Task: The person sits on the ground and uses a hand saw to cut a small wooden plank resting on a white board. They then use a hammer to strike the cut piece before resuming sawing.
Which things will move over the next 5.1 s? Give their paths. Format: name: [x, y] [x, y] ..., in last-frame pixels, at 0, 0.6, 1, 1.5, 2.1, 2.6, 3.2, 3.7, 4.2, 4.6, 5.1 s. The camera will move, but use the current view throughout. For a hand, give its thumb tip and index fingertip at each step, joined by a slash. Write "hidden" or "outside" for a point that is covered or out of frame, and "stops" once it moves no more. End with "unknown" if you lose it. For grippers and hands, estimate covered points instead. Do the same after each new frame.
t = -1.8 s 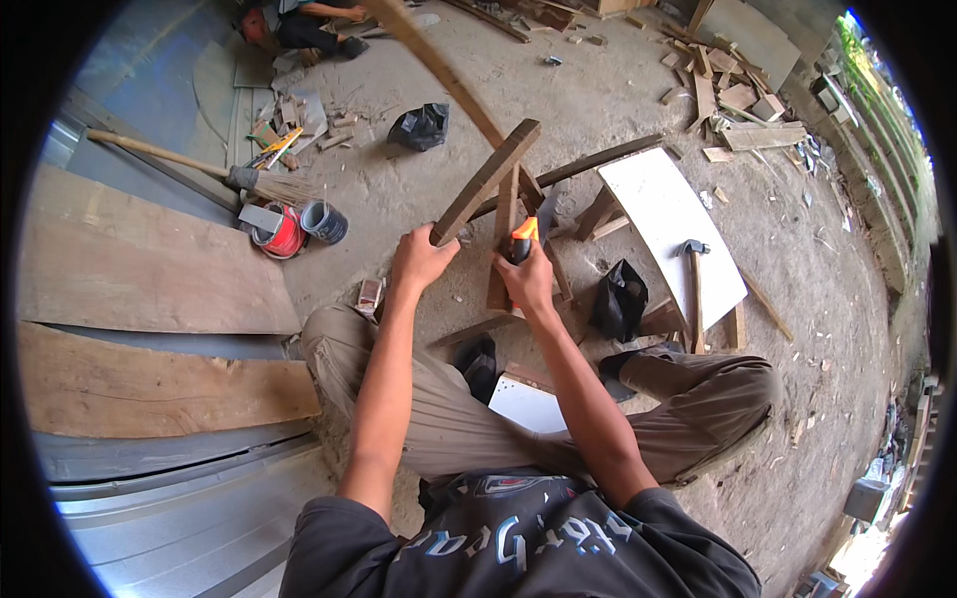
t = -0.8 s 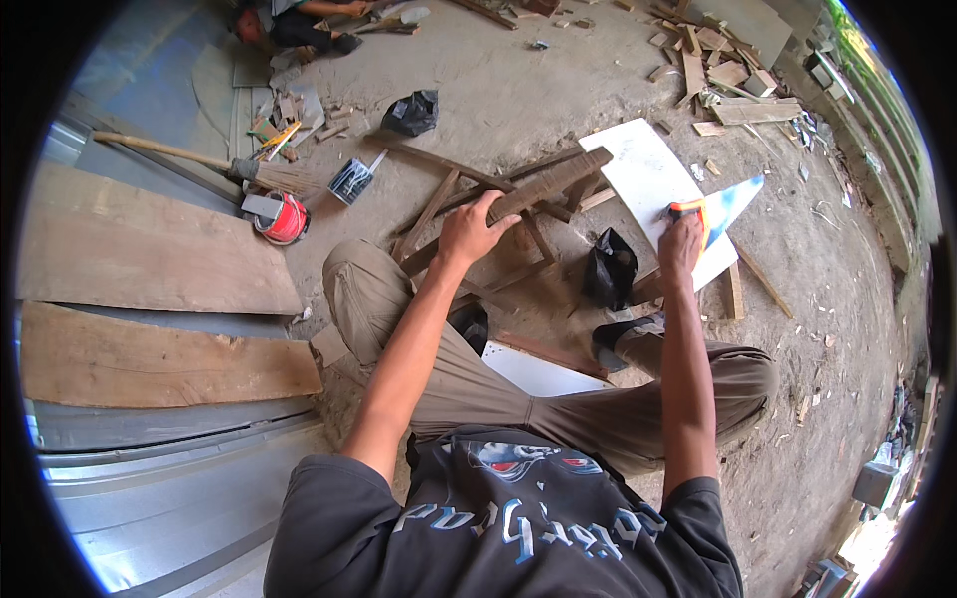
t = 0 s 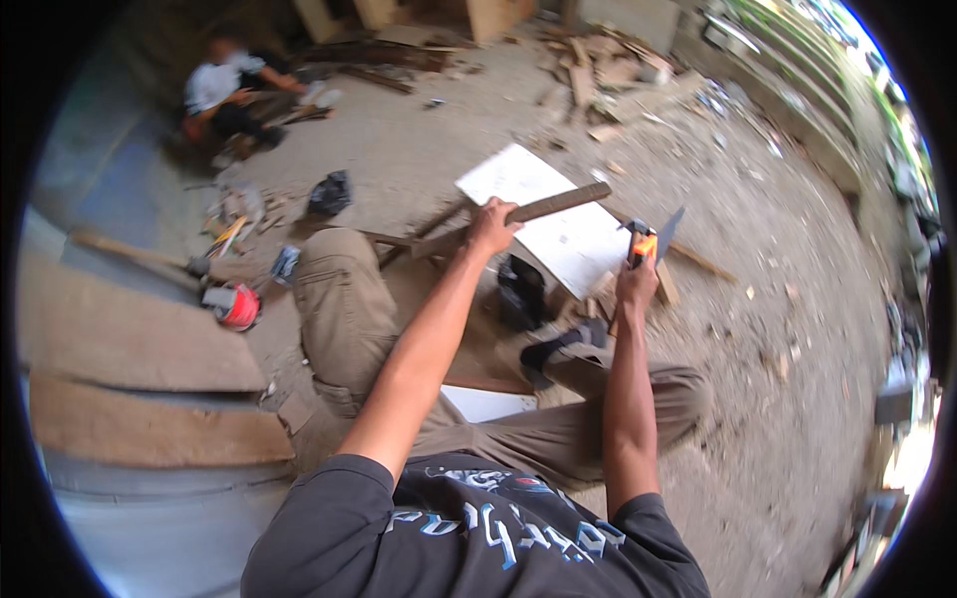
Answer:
short wooden plank: [516, 215] [566, 256] [566, 250] [561, 247] [590, 265] stops
hand saw with orange handle: [653, 242] [677, 324] [690, 296] [667, 217] [621, 314] [598, 322] [600, 328] [603, 321] [596, 343] [596, 344] [601, 338]
left hand: [522, 225]/[515, 205] [578, 266]/[577, 246] [578, 261]/[570, 241] [594, 274]/[599, 252] [612, 287]/[614, 267] stops
right hand: [626, 263]/[640, 258] [648, 317]/[661, 320] [680, 289]/[674, 295] [672, 223]/[656, 242] [594, 340]/[587, 353] [565, 355]/[560, 367] [569, 361]/[562, 376] [569, 356]/[564, 370] [565, 386]/[562, 391] stops

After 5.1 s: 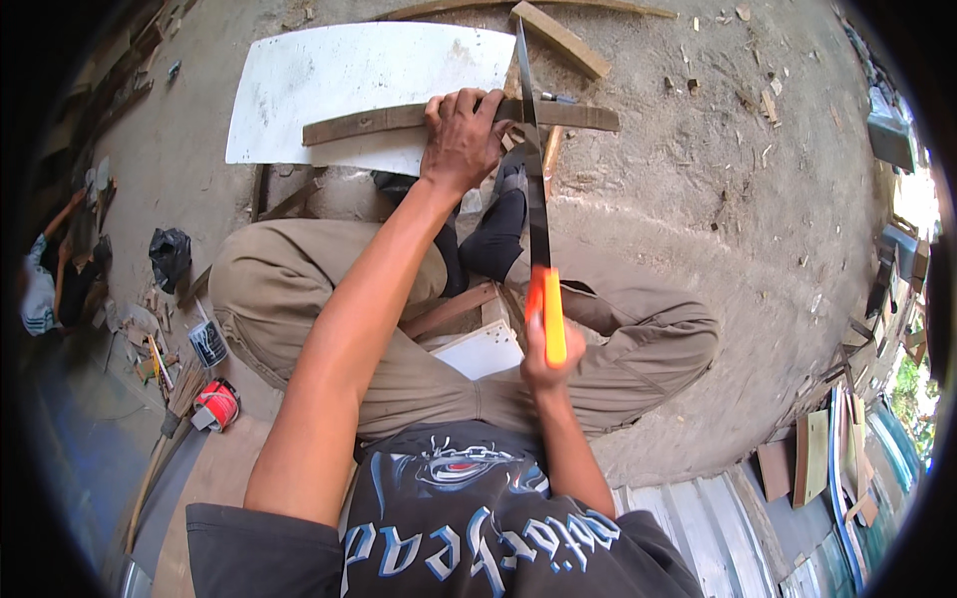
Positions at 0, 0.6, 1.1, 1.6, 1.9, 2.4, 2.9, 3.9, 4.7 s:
short wooden plank: [461, 114] [465, 106] [459, 103] [289, 63] [340, 104] [354, 112] [391, 121] stops
hand saw with orange handle: [540, 217] [542, 175] [608, 226] [629, 228] [569, 226] [582, 222] [563, 197] [567, 191] [645, 172]
left hand: [506, 125]/[500, 95] [512, 115]/[504, 84] [518, 117]/[508, 85] [264, 29]/[304, 38] [309, 83]/[329, 82] [467, 120]/[468, 87] [501, 131]/[504, 102] [500, 125]/[499, 98] [511, 124]/[507, 94]
right hand: [529, 316]/[530, 326] [525, 248]/[524, 265] [576, 297]/[571, 297] [575, 275]/[568, 283] [537, 280]/[535, 292] [535, 278]/[533, 289] [519, 252]/[518, 265] [533, 258]/[531, 275] [597, 190]/[609, 201]

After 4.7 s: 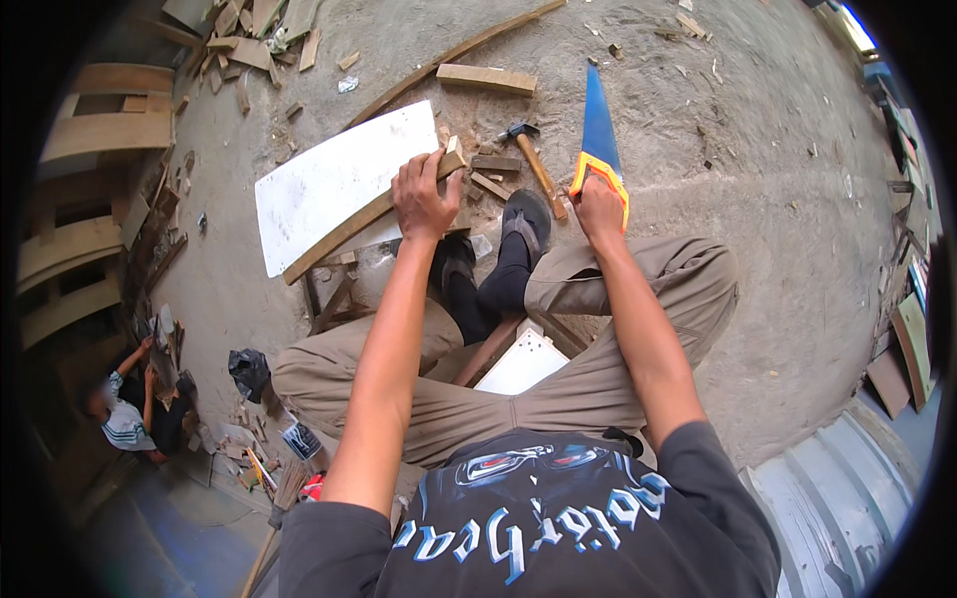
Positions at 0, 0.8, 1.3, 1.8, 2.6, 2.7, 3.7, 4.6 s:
short wooden plank: [371, 212] [362, 234] [299, 220] [301, 192] [295, 174] [300, 174] [303, 186] [329, 180]
claw hammer with wooden handle: [535, 166] [521, 147] [513, 10] hidden [138, 205] [194, 236] [67, 174] [125, 320]
left hand: [457, 171]/[442, 151] [383, 195]/[362, 190] [289, 120]/[282, 136] [290, 127]/[306, 162] [307, 131]/[319, 163] [310, 132]/[320, 163] [333, 155]/[333, 182] [381, 184]/[364, 200]
right hand: [572, 189]/[587, 192] [529, 169]/[544, 164] [577, 134]/[560, 103] [321, 151]/[404, 84] [422, 291]/[508, 225] [438, 280]/[514, 222] [404, 306]/[512, 243] [397, 478]/[490, 344]

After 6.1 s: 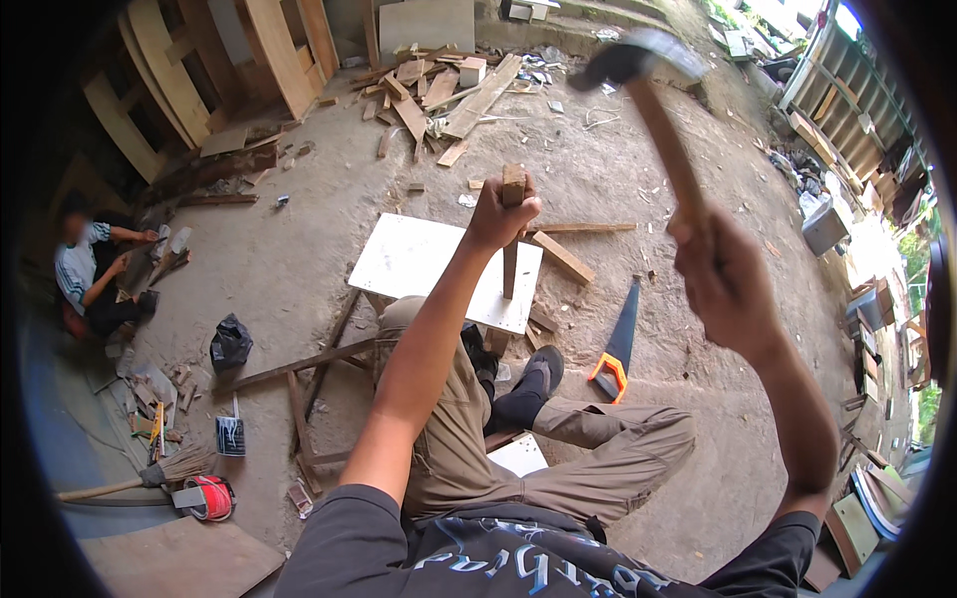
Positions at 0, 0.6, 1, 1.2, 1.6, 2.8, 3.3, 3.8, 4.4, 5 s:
short wooden plank: [511, 227] [526, 227] [526, 237] [524, 239] [522, 234] [529, 238] [534, 235] [542, 237] [557, 239] [549, 219]
claw hammer with wooden handle: [665, 142] [637, 167] [624, 207] [615, 211] [656, 150] [620, 202] [621, 198] [635, 182] [658, 193] [637, 205]
left hand: [539, 200]/[528, 205] [554, 208]/[547, 209] [561, 210]/[547, 220] [559, 212]/[548, 218] [552, 222]/[543, 216] [566, 230]/[556, 213] [560, 218]/[559, 205] [566, 218]/[572, 215] [586, 227]/[590, 222] [575, 220]/[566, 208]
right hand: [676, 233]/[672, 237] [663, 249]/[673, 252] [651, 269]/[665, 271] [642, 276]/[654, 273] [643, 245]/[651, 253] [640, 264]/[652, 269] [642, 256]/[654, 261] [664, 248]/[667, 250] [683, 246]/[699, 254] [646, 268]/[656, 277]

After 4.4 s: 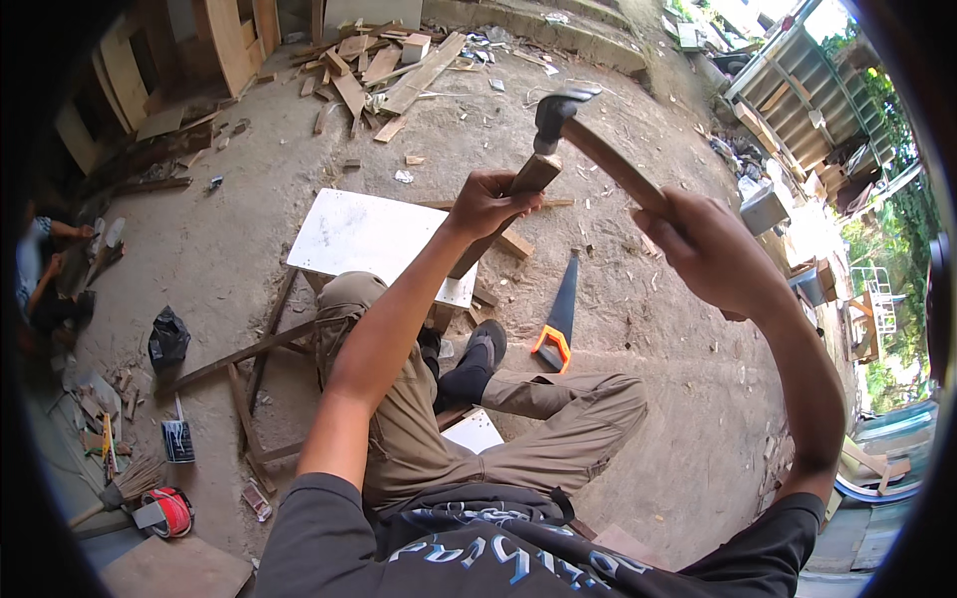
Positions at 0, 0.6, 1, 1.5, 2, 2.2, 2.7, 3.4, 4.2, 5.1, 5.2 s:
short wooden plank: [505, 209] [497, 190] [428, 175] [424, 231] [437, 265] [433, 262] [437, 259] [437, 260] [439, 258] stops
hand saw with orange handle: [561, 317] [561, 317] [561, 317] [561, 317] [561, 317] [561, 317] [584, 307] [554, 294] [481, 169] [510, 153] [520, 168]
claw hammer with wooden handle: [613, 164] [591, 177] [544, 287] [527, 314] [523, 336] stops
left hand: [535, 198]/[539, 193] [523, 191]/[514, 180] [461, 208]/[456, 200] [423, 221]/[429, 217] [431, 267]/[414, 265] [443, 279]/[429, 247] [453, 279]/[437, 244] [446, 270]/[445, 249] [426, 284]/[426, 254] [463, 269]/[451, 253] [465, 267]/[451, 252]
right hand: [644, 213]/[656, 221] [602, 235]/[610, 245] [543, 309]/[549, 309] [515, 307]/[531, 302] [503, 276]/[496, 279] [528, 287]/[520, 293] [529, 353]/[538, 348] [537, 346]/[543, 337] [536, 209]/[546, 216] [548, 241]/[541, 258] [554, 251]/[548, 269]

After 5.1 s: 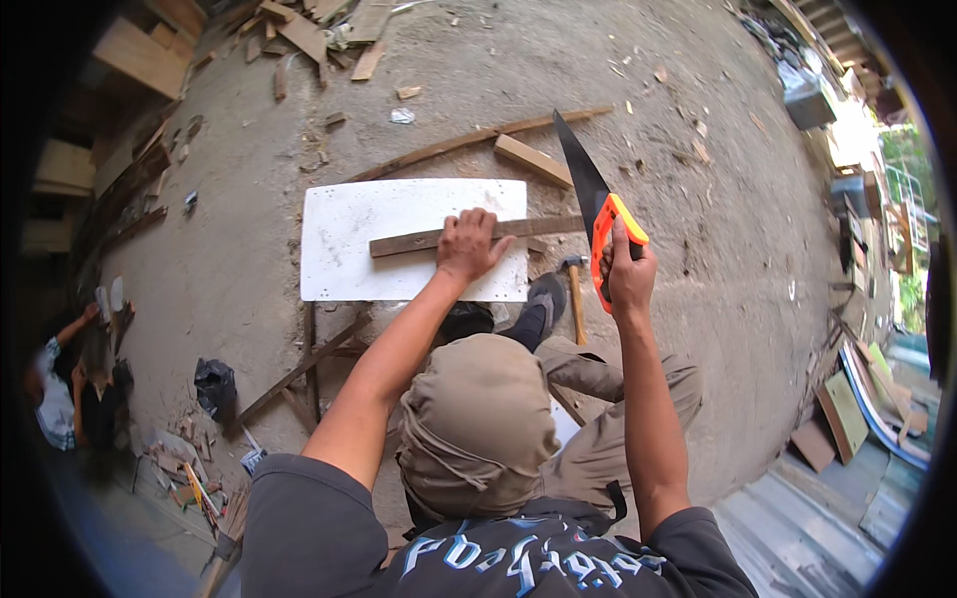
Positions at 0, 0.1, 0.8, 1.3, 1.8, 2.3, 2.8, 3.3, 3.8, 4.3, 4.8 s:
short wooden plank: [481, 233] [485, 229] [490, 223] [476, 221] [478, 220] [501, 239] [506, 253] [528, 266] [530, 271] [538, 277] hidden
hand saw with orange handle: [595, 202] [609, 210] [692, 126] [639, 219] [668, 214] [641, 254] [608, 309] [616, 324] [609, 319] [598, 321] [601, 333]
left hand: [508, 239]/[489, 221] [510, 236]/[490, 220] [506, 231]/[496, 211] [477, 239]/[476, 212] [472, 232]/[477, 206] [515, 230]/[494, 228] [511, 228]/[502, 230] [516, 242]/[506, 245] [532, 238]/[516, 222] [530, 239]/[495, 203] unknown
right hand: [617, 222]/[609, 243] [626, 238]/[618, 258] [715, 106]/[706, 138] [623, 244]/[610, 263] [646, 247]/[632, 261] [607, 302]/[595, 320] [594, 372]/[591, 382] [599, 378]/[592, 389] [596, 371]/[592, 388] [592, 379]/[593, 399] [610, 391]/[614, 409]

